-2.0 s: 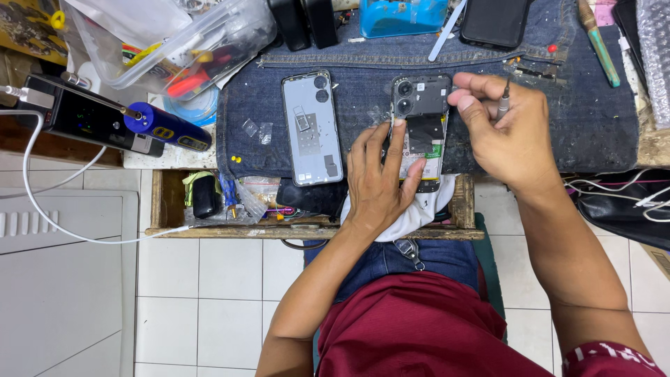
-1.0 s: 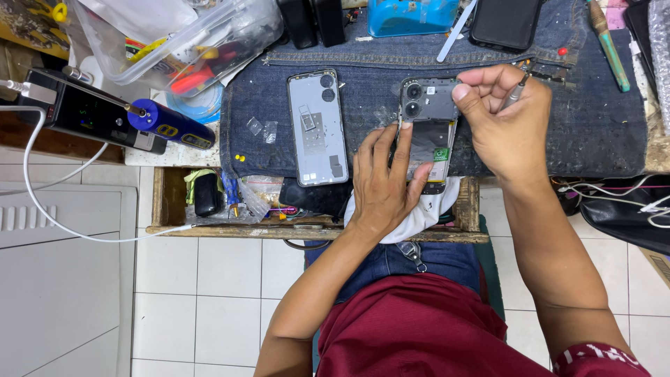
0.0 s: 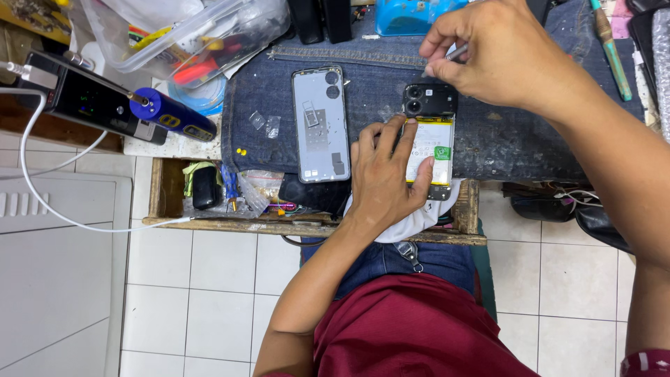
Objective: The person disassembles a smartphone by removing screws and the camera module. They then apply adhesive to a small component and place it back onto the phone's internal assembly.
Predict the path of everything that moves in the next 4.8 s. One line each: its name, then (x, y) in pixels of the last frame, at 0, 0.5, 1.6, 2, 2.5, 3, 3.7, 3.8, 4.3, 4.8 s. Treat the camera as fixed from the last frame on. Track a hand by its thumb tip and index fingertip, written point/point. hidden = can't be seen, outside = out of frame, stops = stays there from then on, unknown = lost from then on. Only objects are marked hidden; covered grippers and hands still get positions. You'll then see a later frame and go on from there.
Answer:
silver precision screwdriver with red cap: (456, 52) (451, 55) (444, 61) (442, 62) (465, 80) (463, 70) (337, 134) (338, 131) (337, 124) (338, 124)
black camera module cover plate: (430, 101) (430, 101) (430, 101) (430, 101) (431, 103) (428, 101) (324, 110) (325, 110) (319, 123) (318, 118)
left hand: (430, 165)/(412, 122) (430, 165)/(413, 122) (429, 163)/(412, 122) (430, 162)/(412, 122) (430, 163)/(411, 125) (427, 146)/(409, 115) (405, 236)/(398, 218) (397, 232)/(390, 219) (297, 134)/(301, 120) (298, 128)/(298, 115)
right hand: (433, 68)/(432, 53) (430, 70)/(427, 53) (424, 82)/(426, 60) (449, 98)/(445, 59) (441, 130)/(451, 85) (442, 93)/(446, 83) (344, 121)/(351, 120) (347, 123)/(348, 118) (346, 124)/(341, 116) (346, 120)/(339, 113)

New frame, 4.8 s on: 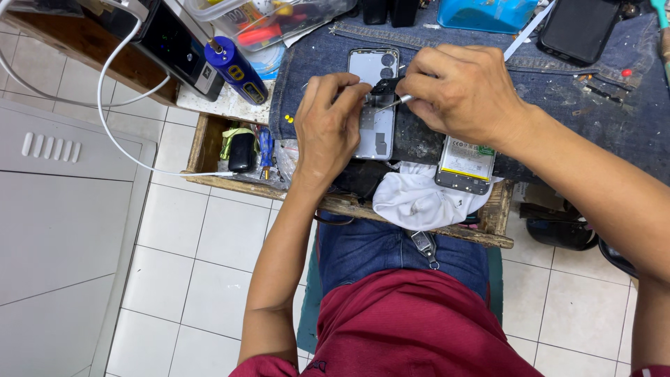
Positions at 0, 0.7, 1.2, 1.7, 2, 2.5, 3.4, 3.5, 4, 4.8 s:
silver precision screwdriver with red cap: (402, 101) (499, 48) (605, 100) (541, 109) (511, 99) (482, 94) (483, 97) (480, 99) (487, 92) (532, 117)
black camera module cover plate: (383, 93) (367, 66) (379, 55) (367, 61) stops
left hand: (361, 100)/(365, 86) (343, 59)/(341, 37) (385, 95)/(382, 75) (449, 187)/(436, 184) (449, 185)/(436, 183) (451, 183)/(439, 180) (467, 173)/(454, 155) (467, 173)/(456, 154) (468, 168)/(456, 151) (448, 124)/(441, 119)
right hand: (410, 99)/(406, 90) (497, 69)/(494, 43) (612, 102)/(640, 82) (519, 118)/(527, 84) (507, 108)/(504, 81) (474, 105)/(468, 75) (471, 101)/(472, 80) (474, 104)/(470, 81) (482, 102)/(475, 84) (515, 109)/(520, 95)

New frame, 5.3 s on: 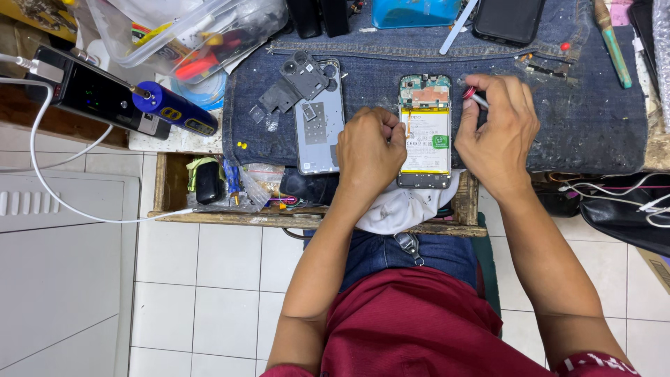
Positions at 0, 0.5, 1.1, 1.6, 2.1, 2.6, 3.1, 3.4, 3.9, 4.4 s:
left hand: (398, 127)/(395, 130) (407, 126)/(394, 129) (391, 121)/(391, 120) (382, 126)/(386, 119) (385, 127)/(390, 120) (399, 122)/(395, 123) (398, 117)/(397, 111) (397, 124)/(395, 101) stops
right hand: (474, 104)/(472, 88) (474, 107)/(472, 94) (471, 107)/(469, 93) (415, 124)/(410, 117) (417, 121)/(415, 113) (434, 114)/(431, 105) (436, 115)/(437, 108) stops

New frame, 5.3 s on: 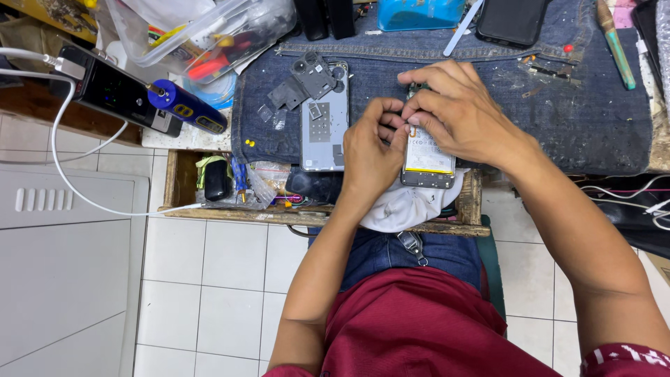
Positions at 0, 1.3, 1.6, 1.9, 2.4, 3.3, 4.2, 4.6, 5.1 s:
yellow glue tube: hidden hidden hidden (568, 71) (497, 69) stops
left hand: (407, 129)/(399, 107) (397, 129)/(395, 114) (398, 131)/(395, 112) (401, 134)/(400, 111) (425, 147)/(407, 124) (424, 151)/(405, 130) stops
right hand: (414, 121)/(416, 114) (338, 2)/outside (493, 23)/(496, 0) (569, 93)/(564, 60) (439, 106)/(434, 99) (431, 133)/(420, 127) (425, 137)/(423, 128) (430, 138)/(420, 127) (428, 138)/(418, 131)

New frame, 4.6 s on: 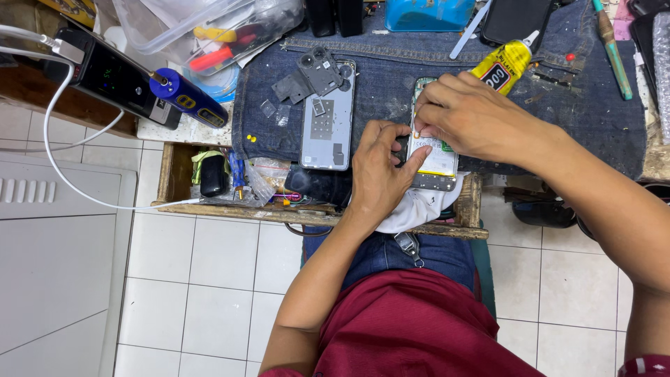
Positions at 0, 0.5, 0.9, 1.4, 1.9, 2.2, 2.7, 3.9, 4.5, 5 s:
yellow glue tube: (500, 69) (500, 69) (500, 69) (500, 69) (500, 69) (500, 69) (541, 68) (520, 164) (481, 190) (479, 187)
small orange flex cable: (416, 133) (415, 136) (414, 139) (413, 164) (420, 183) (417, 185) (407, 165) hidden (416, 179) (417, 179)
left hand: (428, 151)/(409, 130) (429, 151)/(406, 126) (418, 149)/(405, 119) (402, 162)/(404, 151) (409, 174)/(420, 162) (426, 184)/(424, 170) (399, 166)/(397, 157) (404, 155)/(399, 154) (405, 166)/(408, 164) (405, 166)/(408, 166)
right hand: (432, 137)/(423, 126) (430, 137)/(421, 129) (433, 141)/(423, 134) (427, 175)/(426, 157) (436, 171)/(438, 165) (439, 176)/(437, 172) (500, 95)/(541, 68) (495, 180)/(521, 160) (460, 198)/(483, 183) (460, 198)/(482, 183)

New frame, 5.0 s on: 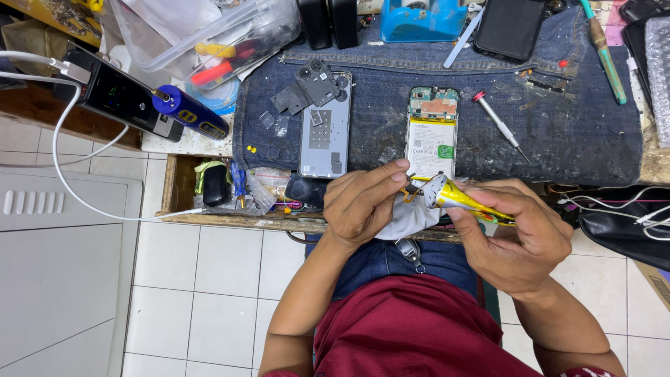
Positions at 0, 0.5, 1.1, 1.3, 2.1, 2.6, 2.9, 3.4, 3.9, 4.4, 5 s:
yellow glue tube: (456, 198) (461, 196) (466, 192) (485, 177) (439, 206) (439, 206) (434, 211) (428, 211) (427, 228) (421, 225) (554, 108)
small orange flex cable: (409, 187) (411, 188) (413, 187) (389, 187) (374, 171) (374, 172) (404, 185) (379, 158) (387, 196) (373, 194) (384, 170)
left hand: (398, 175)/(399, 175) (397, 175)/(398, 175) (398, 176)/(398, 176) (388, 172)/(384, 168) (387, 164)/(377, 159) (388, 165)/(377, 159) (401, 168)/(394, 169) (377, 162)/(368, 157) (386, 180)/(381, 181) (373, 183)/(368, 179) (386, 170)/(384, 165)
right hand: (451, 204)/(472, 190) (455, 202)/(476, 187) (458, 197)/(482, 184) (472, 188)/(499, 172) (439, 215)/(451, 195) (437, 215)/(449, 195) (429, 217)/(444, 201) (425, 218)/(438, 199) (423, 233)/(416, 207) (417, 237)/(419, 210) (549, 104)/(563, 87)

